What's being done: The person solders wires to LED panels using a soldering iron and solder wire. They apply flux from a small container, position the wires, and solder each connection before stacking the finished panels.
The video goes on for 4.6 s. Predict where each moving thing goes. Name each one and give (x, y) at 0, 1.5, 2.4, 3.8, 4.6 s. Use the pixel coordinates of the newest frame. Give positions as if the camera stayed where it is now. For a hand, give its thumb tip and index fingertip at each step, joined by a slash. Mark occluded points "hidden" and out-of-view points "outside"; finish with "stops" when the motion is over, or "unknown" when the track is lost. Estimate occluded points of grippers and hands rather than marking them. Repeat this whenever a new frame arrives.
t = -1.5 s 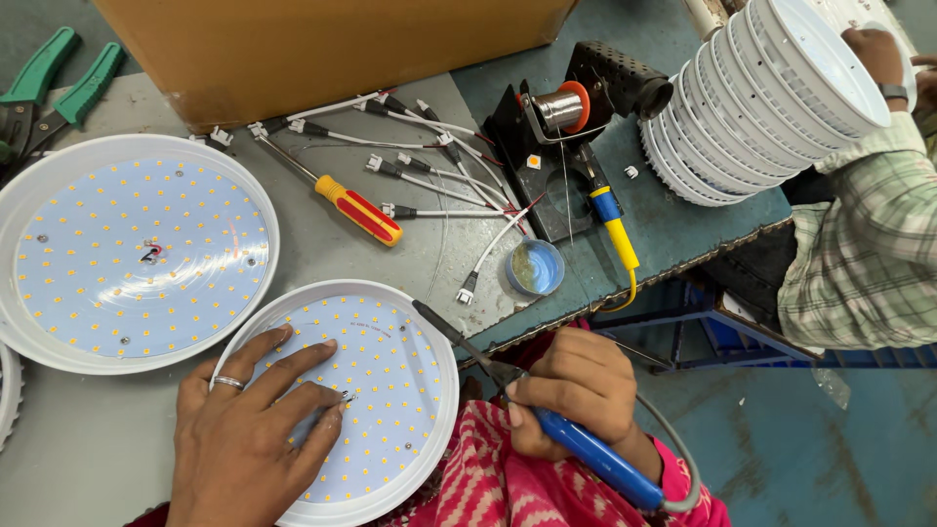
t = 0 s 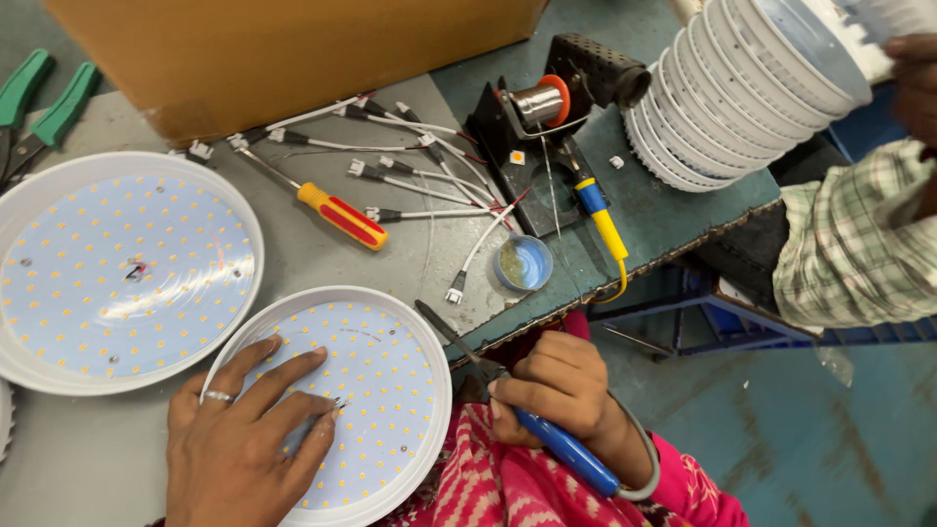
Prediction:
blue-handled soldering iron: (530, 420) (511, 434) (579, 312) (568, 348) (519, 369)
round white LED panel: (334, 405) (296, 420) (349, 387) (349, 399) (324, 408)
left hand: (326, 419)/(322, 411) (286, 441)/(280, 429) (345, 395)/(340, 391) (344, 410)/(341, 405) (316, 421)/(311, 417)
right hand: (496, 390)/(499, 383) (482, 403)/(487, 400) (599, 301)/(590, 295) (545, 335)/(550, 323) (490, 356)/(499, 345)

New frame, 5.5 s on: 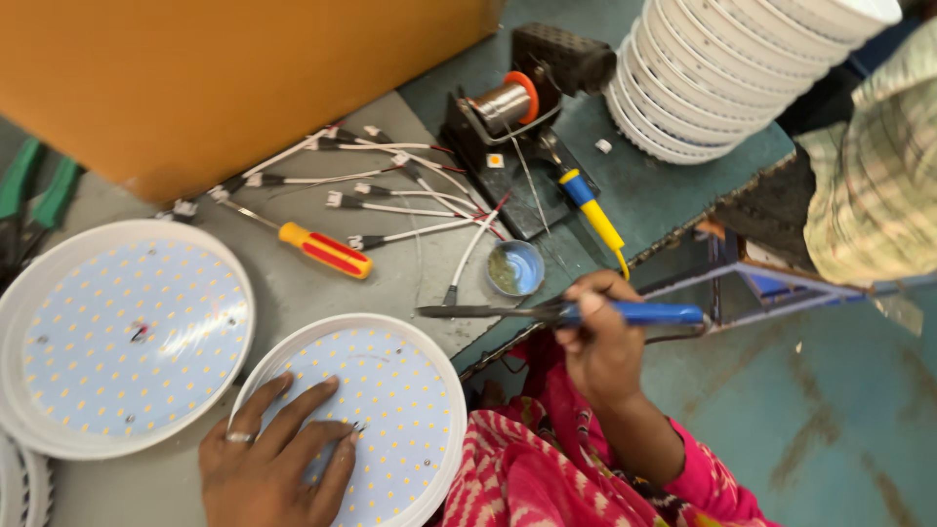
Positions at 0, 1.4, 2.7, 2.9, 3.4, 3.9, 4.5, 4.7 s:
blue-handled soldering iron: (571, 312) (540, 451) (464, 326) (479, 332) (441, 324) (405, 337) stops
round white LED panel: (351, 427) (371, 401) (363, 394) (348, 418) (298, 398) (305, 407) stops
left hand: (344, 441)/(340, 434) (366, 413)/(363, 411) (371, 501)/(347, 480) (313, 481)/(269, 451) (228, 329)/(234, 308) (274, 364)/(269, 345) (316, 442)/(312, 426) (310, 439)/(307, 419)
right hand: (588, 296)/(575, 295) (509, 446)/(512, 427) (474, 371)/(469, 310) (484, 378)/(483, 322) (431, 362)/(426, 325) (390, 366)/(391, 358) (398, 379)/(400, 369) (397, 378)/(398, 371)

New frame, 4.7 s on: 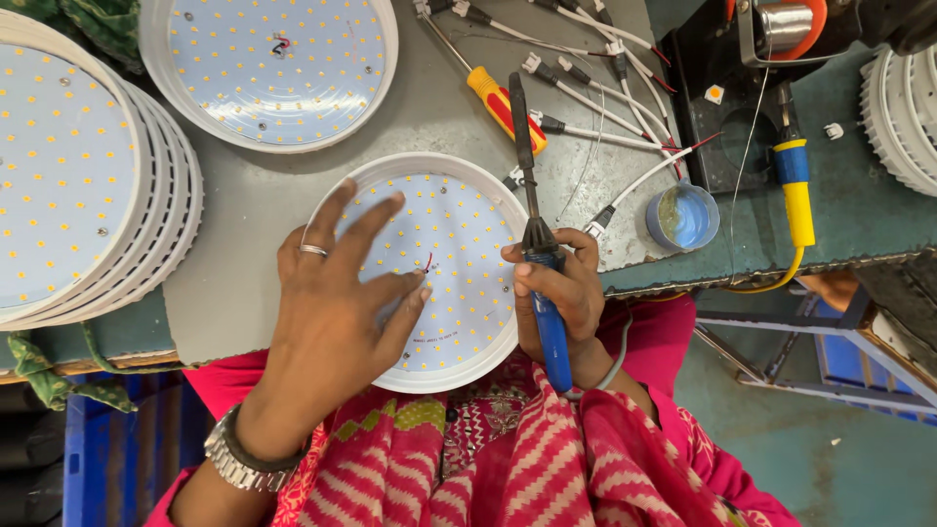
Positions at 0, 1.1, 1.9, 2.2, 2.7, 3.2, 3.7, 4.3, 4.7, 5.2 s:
blue-handled soldering iron: (539, 246) (539, 249) (537, 248) (537, 248) (604, 257) (720, 345) (788, 222) (810, 231) (564, 232) (541, 227)
small blue flux container: (682, 217) (682, 217) (682, 217) (682, 217) (682, 217) (682, 217) (682, 217) (682, 235) (489, 276) (474, 278)
left hand: (414, 296)/(417, 278) (420, 286)/(417, 278) (423, 283)/(430, 268) (421, 278)/(423, 255) (422, 297)/(420, 289) (418, 296)/(408, 293) (406, 299)/(404, 291) (421, 300)/(417, 289) (426, 294)/(416, 290) (432, 292)/(417, 286)
right hand: (513, 279)/(526, 271) (515, 280)/(528, 273) (515, 277)/(527, 271) (517, 275)/(527, 271) (582, 290)/(617, 258) (713, 337)/(721, 311) (664, 263)/(753, 236) (647, 264)/(773, 238) (495, 317)/(534, 279) (480, 317)/(506, 278)

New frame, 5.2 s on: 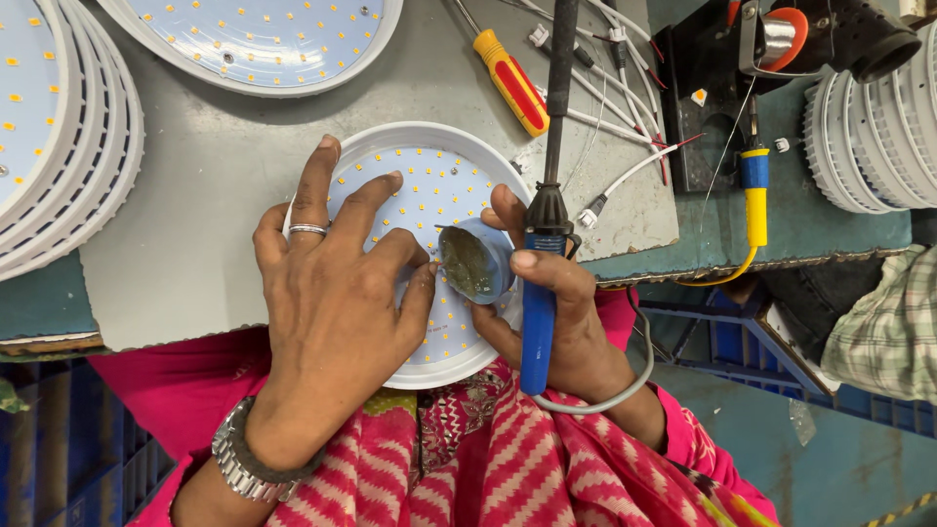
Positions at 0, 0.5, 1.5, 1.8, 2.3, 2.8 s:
blue-handled soldering iron: (546, 212) (547, 216) (766, 228) (748, 244) (710, 330) (662, 328)
small blue flux container: (476, 261) (474, 263) (659, 219) (651, 222) stops
right hand: (468, 301)/(517, 263) (469, 304)/(522, 265) (623, 244)/(728, 241) (657, 267)/(728, 256) (714, 325)/(724, 317) (643, 313)/(659, 306)

